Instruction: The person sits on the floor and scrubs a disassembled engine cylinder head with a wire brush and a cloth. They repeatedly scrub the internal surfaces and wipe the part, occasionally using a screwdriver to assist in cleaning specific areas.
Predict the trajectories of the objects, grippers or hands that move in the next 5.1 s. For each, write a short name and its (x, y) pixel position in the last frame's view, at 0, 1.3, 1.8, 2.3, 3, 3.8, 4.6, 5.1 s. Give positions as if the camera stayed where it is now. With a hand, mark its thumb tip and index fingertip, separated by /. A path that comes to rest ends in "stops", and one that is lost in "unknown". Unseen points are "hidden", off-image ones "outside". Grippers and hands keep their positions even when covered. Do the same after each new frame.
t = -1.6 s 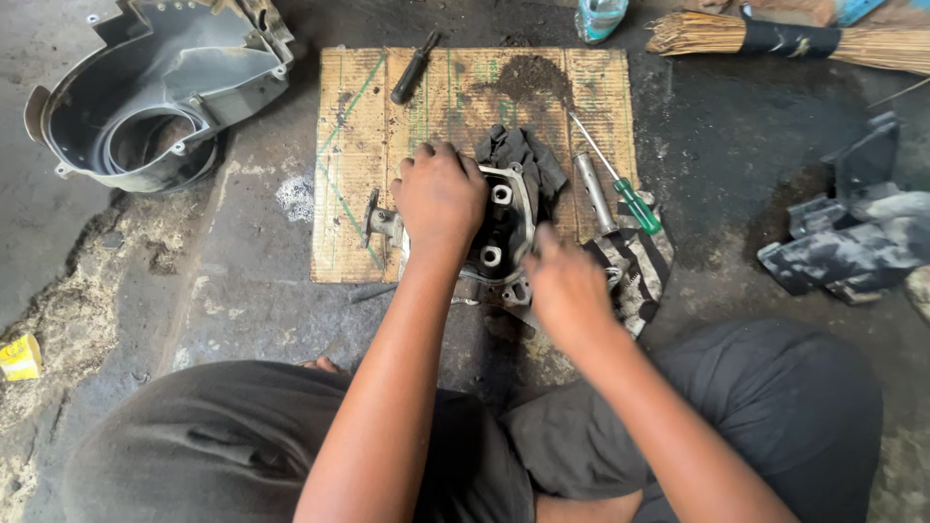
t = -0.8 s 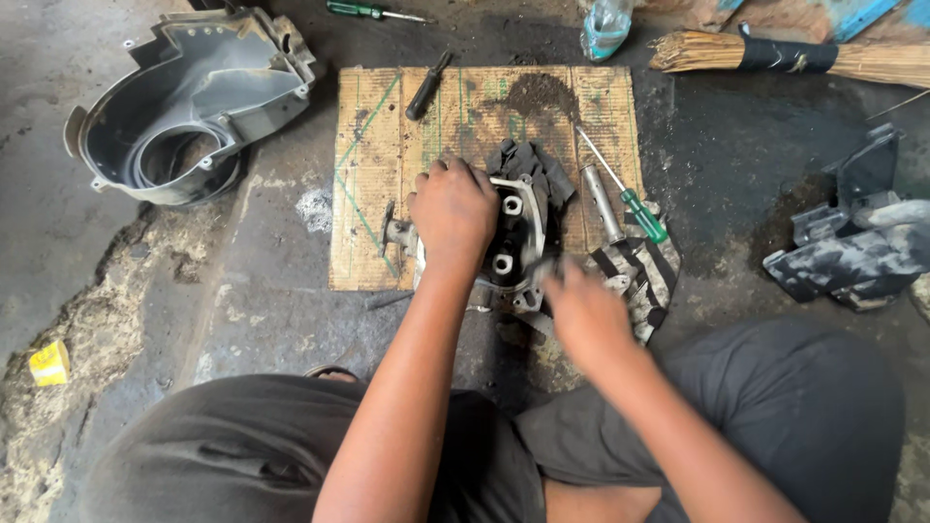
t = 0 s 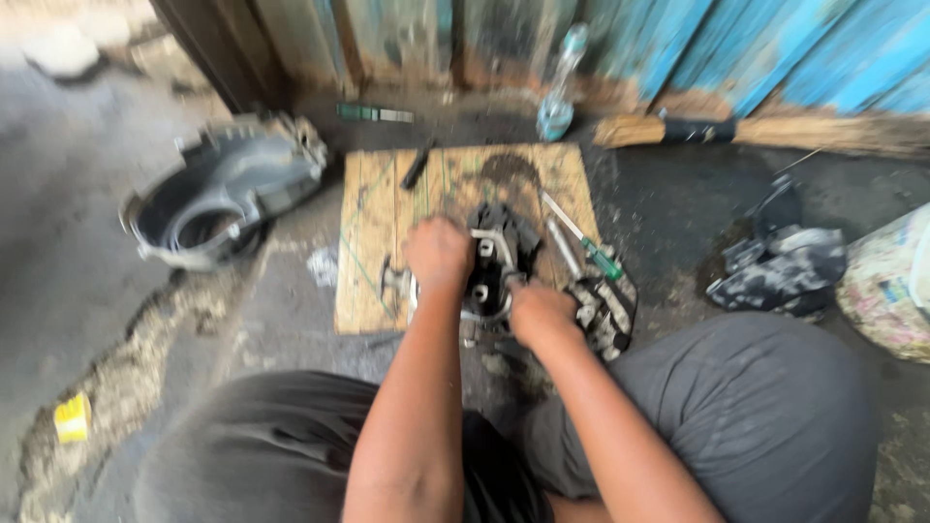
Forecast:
metal engine cylinder head: (468, 282) (507, 283) (507, 283) (460, 271) (465, 276) (467, 269) (458, 272) (461, 273)
folded grey scrubbing cloth: (514, 282) (605, 260) (594, 239) (517, 287) (522, 315) (527, 300) (530, 267) (521, 285)
left hand: (454, 224)/(445, 232) (468, 205)/(425, 187) (418, 210)/(402, 216) (442, 195)/(434, 203) (457, 226)/(439, 219) (457, 222)/(440, 219) (501, 231)/(436, 181) (497, 247)/(438, 194)
right hand: (524, 306)/(513, 288) (587, 302)/(602, 258) (592, 257)/(591, 247) (533, 309)/(513, 301) (543, 319)/(525, 316) (529, 300)/(529, 286) (541, 290)/(528, 278) (544, 303)/(529, 296)

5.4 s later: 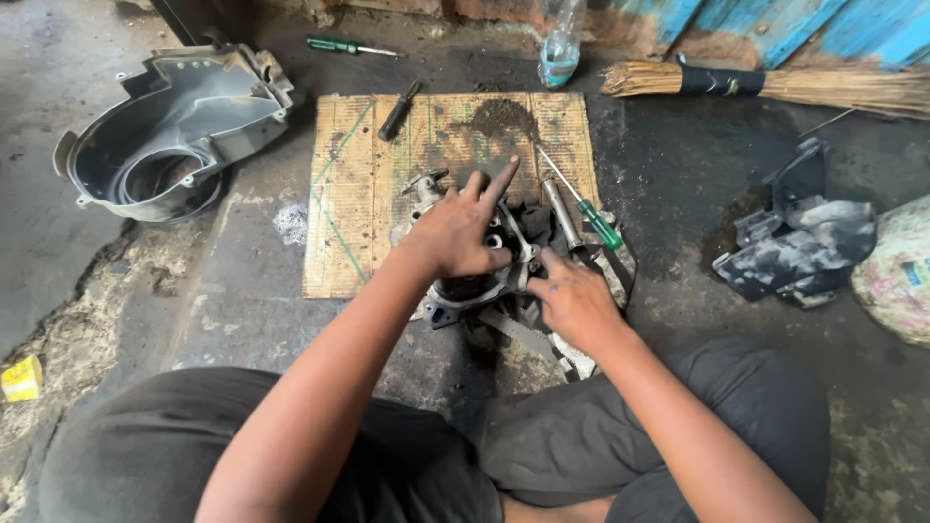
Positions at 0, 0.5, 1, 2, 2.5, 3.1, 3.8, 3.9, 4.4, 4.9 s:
folded grey scrubbing cloth: (533, 264) (528, 298) (528, 291) (553, 272) (486, 312) (618, 231) (514, 290) (510, 299) (535, 252) (497, 305)
stained cardboard sheet: (450, 186) (450, 186) (450, 186) (450, 186) (450, 186) (465, 176) (478, 161) stops
dark crumpled rag: (535, 222) (535, 222) (535, 222) (535, 222) (535, 222) (537, 287) (530, 271) stops
left hand: (506, 263)/(507, 158) (509, 261)/(508, 157) (507, 257)/(503, 165) (502, 263)/(497, 171) (508, 260)/(499, 170) (481, 270)/(533, 194) (493, 231)/(450, 164) (496, 230)/(449, 161) (492, 229)/(449, 161) (488, 232)/(443, 155)
right hand: (542, 294)/(526, 286) (538, 314)/(533, 304) (535, 312)/(531, 299) (532, 307)/(531, 302) (489, 336)/(483, 316) (612, 244)/(611, 219) (530, 307)/(517, 299) (521, 322)/(508, 309) (541, 294)/(525, 285) (512, 330)/(498, 317)

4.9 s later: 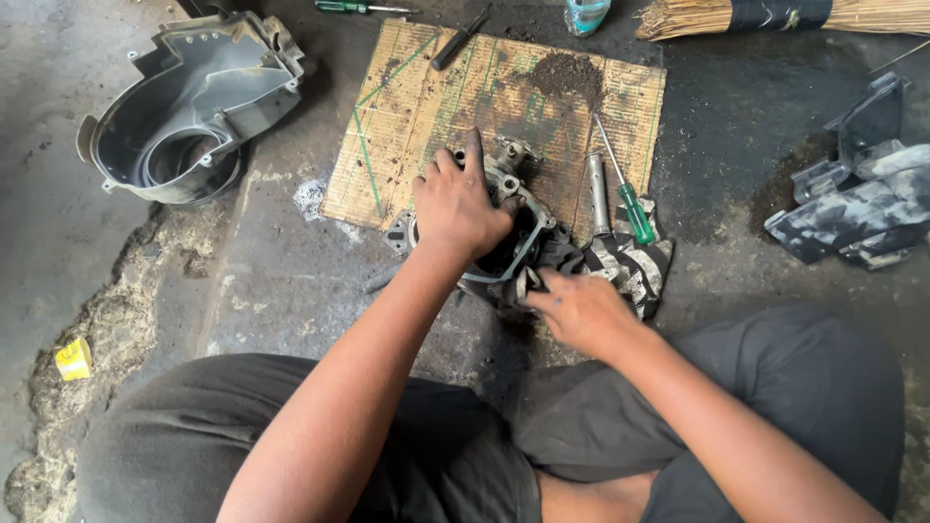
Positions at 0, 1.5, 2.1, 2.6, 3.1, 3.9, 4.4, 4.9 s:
metal engine cylinder head: (481, 219) (510, 249) (511, 234) (508, 237) (505, 234) (513, 234) stops
folded grey scrubbing cloth: (525, 286) (687, 193) (548, 295) (553, 294) (559, 288) (571, 312) (631, 234) (660, 207)
stained cardboard sheet: (500, 137) (522, 119) (520, 109) stops
dark crumpled rag: (557, 257) (532, 337) (517, 324) stops
left hand: (514, 208)/(464, 126) (497, 254)/(558, 149) (554, 226)/(522, 163) (536, 228)/(518, 167) (532, 225)/(514, 172) (544, 268)/(529, 144) (534, 229)/(505, 156) (524, 215)/(512, 172)
right hand: (541, 312)/(527, 299) (676, 211)/(675, 188) (561, 329)/(545, 302) (554, 327)/(543, 295) (555, 329)/(544, 303) (585, 329)/(565, 303) (635, 257)/(618, 226) (661, 226)/(663, 191)

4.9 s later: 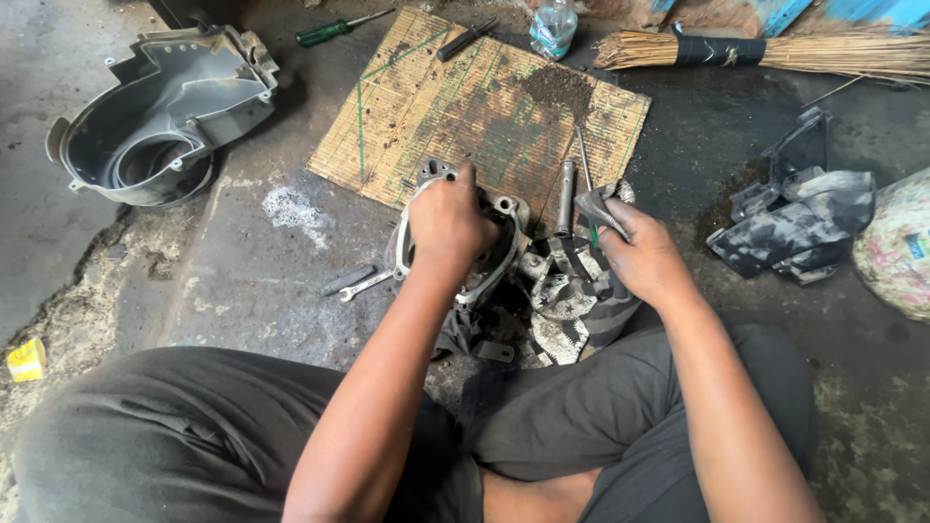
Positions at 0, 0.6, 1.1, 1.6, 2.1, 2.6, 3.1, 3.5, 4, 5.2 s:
metal engine cylinder head: (465, 238) (448, 222) (444, 213) (440, 209) (446, 213) (450, 211) (449, 213) (454, 223) (461, 243) (456, 223)
folded grey scrubbing cloth: (602, 215) (568, 240) (495, 260) (485, 275) (495, 275) (492, 294) (631, 189) (699, 191) (837, 267) (687, 214)
left hand: (476, 221)/(465, 180) (466, 211)/(452, 149) (465, 204)/(452, 156) (462, 204)/(451, 153) (467, 202)/(458, 148) (470, 204)/(457, 148) (482, 193)/(459, 149) (481, 225)/(415, 167) (493, 240)/(417, 180) (496, 225)/(416, 143)
right hand: (602, 233)/(605, 201) (567, 254)/(566, 226) (484, 295)/(497, 262) (468, 306)/(491, 260) (478, 295)/(498, 256) (490, 332)/(484, 299) (609, 204)/(611, 182) (678, 186)/(673, 167) (783, 290)/(818, 239) (662, 215)/(665, 192)

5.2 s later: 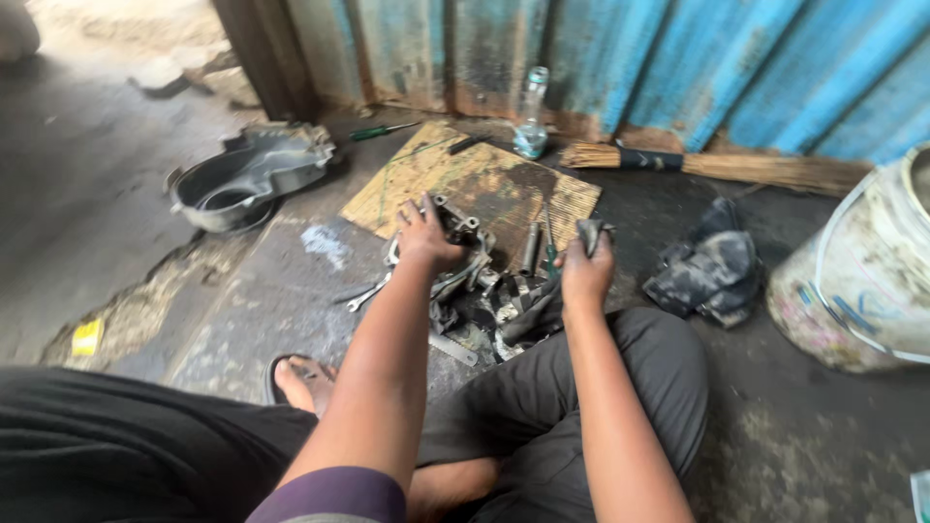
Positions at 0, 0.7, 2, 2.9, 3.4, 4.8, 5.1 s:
folded grey scrubbing cloth: (590, 240) (623, 269) (658, 267) (487, 242) (483, 271) stops
left hand: (468, 250)/(420, 191) (452, 250)/(422, 192) (456, 259)/(425, 197) (440, 266)/(420, 225) (428, 268)/(421, 227) stops
right hand: (574, 239)/(575, 225) (619, 258)/(620, 248) (651, 253)/(658, 239) (486, 252)/(486, 240) (491, 285)/(483, 276) stops

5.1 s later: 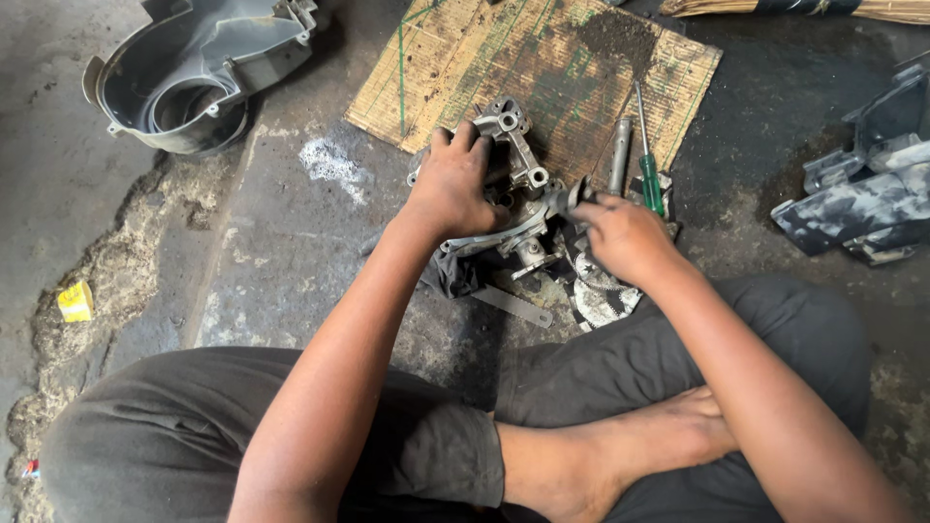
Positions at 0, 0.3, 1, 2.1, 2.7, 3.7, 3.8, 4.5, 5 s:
metal engine cylinder head: (491, 187) (491, 187) (496, 190) (494, 191) (487, 191) (495, 183) (504, 184) (521, 195) (510, 197)
folded grey scrubbing cloth: (577, 199) (579, 200) (570, 144) (565, 227) (566, 214) (559, 216) (628, 180) hidden (623, 180)
left hand: (504, 215)/(482, 144) (501, 215)/(480, 150) (486, 214)/(500, 144) (487, 213)/(495, 137) (482, 215)/(491, 139) (501, 198)/(508, 122) (498, 191)/(511, 113) (529, 199)/(505, 104) (505, 206)/(508, 106)
right hand: (595, 228)/(570, 210) (591, 222)/(572, 202) (585, 178)/(565, 155) (583, 262)/(569, 258) (574, 236)/(564, 221) (568, 249)/(548, 227) (616, 211)/(603, 188) unknown

